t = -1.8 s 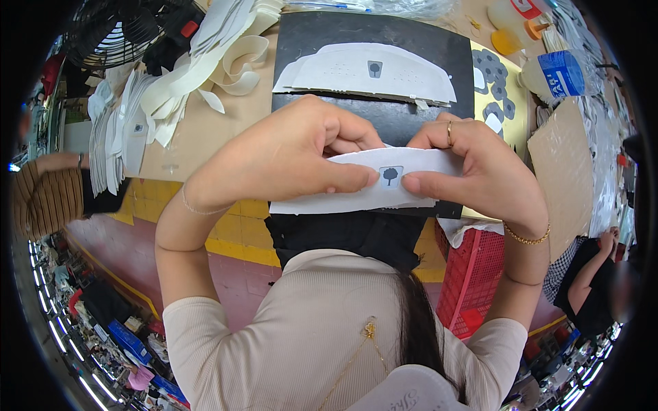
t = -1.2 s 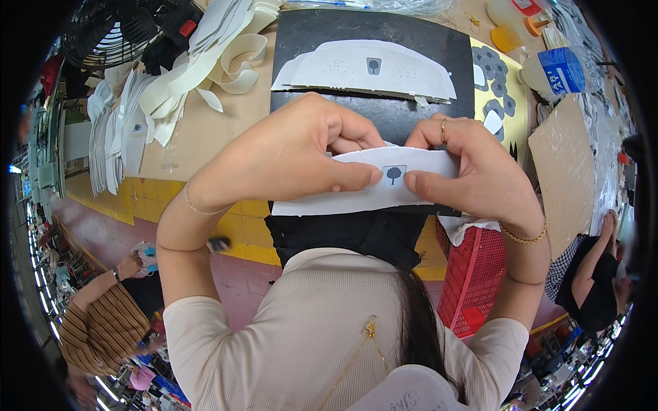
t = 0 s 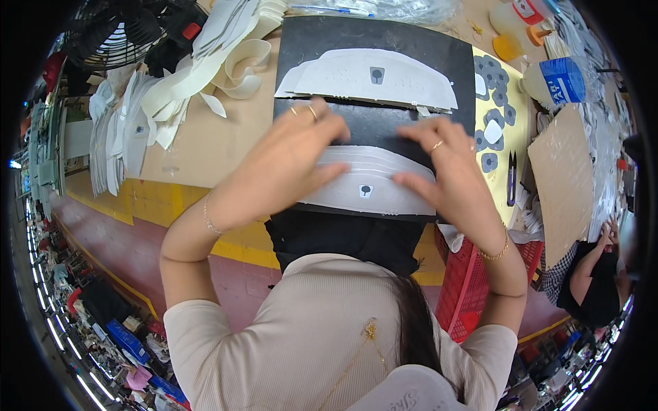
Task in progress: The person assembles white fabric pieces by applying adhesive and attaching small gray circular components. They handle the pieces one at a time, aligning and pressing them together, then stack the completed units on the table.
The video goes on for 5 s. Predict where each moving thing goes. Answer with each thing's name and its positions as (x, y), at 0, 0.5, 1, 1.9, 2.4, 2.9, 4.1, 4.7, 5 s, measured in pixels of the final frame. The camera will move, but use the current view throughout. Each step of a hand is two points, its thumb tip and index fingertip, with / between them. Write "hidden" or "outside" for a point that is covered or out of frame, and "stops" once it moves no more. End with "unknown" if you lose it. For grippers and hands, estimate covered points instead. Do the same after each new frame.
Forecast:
white fabric piece with gray emblem: (375, 77) (375, 71) (375, 72) (376, 72) (374, 123) (362, 178) hidden hidden hidden
white fabric piece with gray emblem: hidden hidden hidden hidden (364, 72) (368, 72) (375, 156) (385, 169) (385, 176)
left hand: (339, 166)/(339, 136) (351, 86)/(339, 53) (351, 87)/(340, 50) (352, 86)/(340, 52) (341, 118)/(334, 99) (339, 85)/(327, 52) (368, 165)/(372, 146) (375, 177)/(376, 160) (377, 185)/(373, 173)
right hand: (403, 177)/(404, 137) (412, 91)/(424, 62) (412, 91)/(423, 63) (411, 89)/(422, 63) (424, 126)/(425, 113) (414, 94)/(424, 65) (449, 144)/(440, 93) (411, 174)/(427, 153) (412, 177)/(427, 163)

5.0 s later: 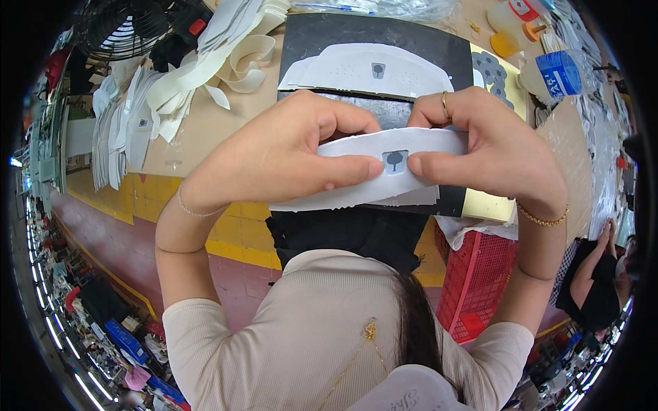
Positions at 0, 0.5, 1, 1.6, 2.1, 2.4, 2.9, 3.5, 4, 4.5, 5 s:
white fabric piece with gray emblem: (387, 164) (369, 171) (369, 171) (369, 171) (369, 171) (369, 171) (369, 171) hidden hidden hidden hidden
white fabric piece with gray emblem: (377, 72) (377, 72) (378, 77) (385, 108) (396, 117) (352, 192) (355, 192) (363, 176) hidden hidden hidden
white fabric piece with gray emblem: hidden hidden (390, 57) (390, 57) (390, 57) (390, 57) (392, 110) (382, 194) (363, 172) stops
bunch of white fabric pieces: hidden hidden hidden (365, 69) (365, 69) (365, 69) (365, 69) (365, 69) (368, 71) (383, 28) (349, 9)
left hand: (380, 172)/(375, 163) (340, 140)/(331, 115) (353, 77)/(344, 57) (353, 98)/(354, 91) (356, 101)/(357, 86) (325, 150)/(322, 128) (348, 196)/(350, 162) (344, 165)/(327, 157) (359, 106)/(352, 72) (350, 71)/(358, 56) (352, 100)/(350, 47)
right hand: (413, 166)/(427, 154) (406, 164)/(411, 126) (417, 86)/(425, 73) (436, 108)/(430, 91) (449, 121)/(456, 116) (432, 143)/(444, 119) (426, 134)/(439, 112) (460, 199)/(472, 188) (423, 164)/(438, 146) (425, 119)/(430, 109) (415, 96)/(429, 75)

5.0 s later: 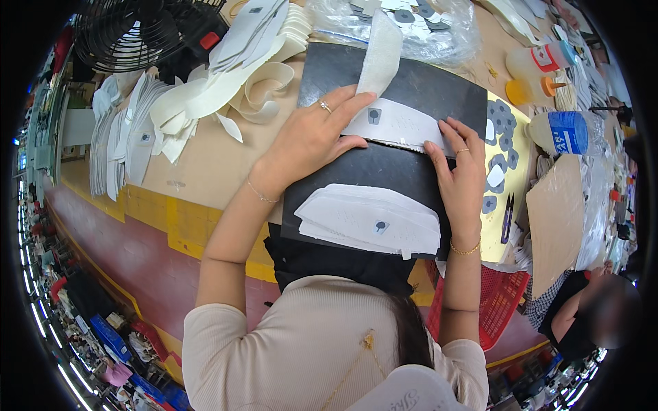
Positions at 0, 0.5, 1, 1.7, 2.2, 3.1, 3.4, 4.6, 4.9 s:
bunch of white fabric pieces: (381, 54) (379, 51) (378, 55) (391, 61) (324, 41) (396, 223) (389, 223) (381, 229) (381, 229)
white fabric piece with gray emblem: hidden hidden hidden (390, 124) (390, 124) (406, 101) (423, 80) stops
bunch of white fabric pieces: hidden hidden hidden hidden hidden (392, 128) (392, 128) (392, 126) (379, 161)
left hand: (367, 146)/(374, 94) (350, 123)/(368, 93) (365, 146)/(369, 107) (364, 144)/(372, 109) (328, 100)/(320, 68) (359, 251)/(398, 222) (359, 249)/(406, 215) (361, 269)/(391, 220) (354, 264)/(348, 201)
right hand: (428, 145)/(444, 124) (457, 143)/(472, 124) (458, 143)/(461, 130) (453, 142)/(456, 130) (420, 151)/(438, 123) (454, 122)/(466, 111) (465, 100)/(482, 84) (417, 156)/(427, 143) (414, 172)/(422, 162)

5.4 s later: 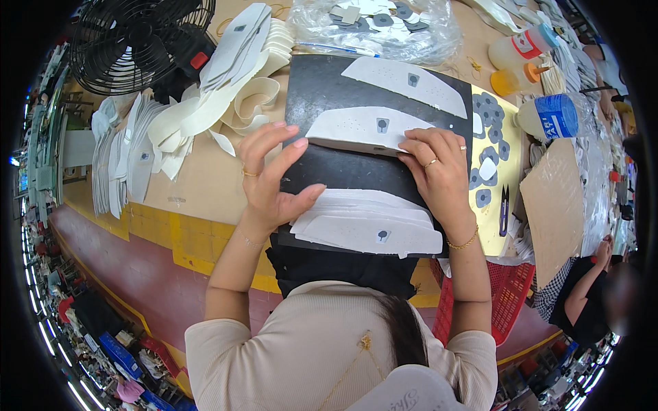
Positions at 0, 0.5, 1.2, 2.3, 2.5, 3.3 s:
bunch of white fabric pieces: (362, 147) (364, 140) (358, 154) (361, 139) (353, 159) (356, 160)
left hand: (326, 184)/(304, 142) (320, 162)/(305, 131) (311, 160)/(302, 132) (309, 154)/(303, 131) stops
right hand: (405, 157)/(408, 146) (403, 150)/(407, 139) (403, 167)/(402, 151) (397, 159)/(397, 136) (404, 175)/(393, 161) (402, 180)/(403, 165)

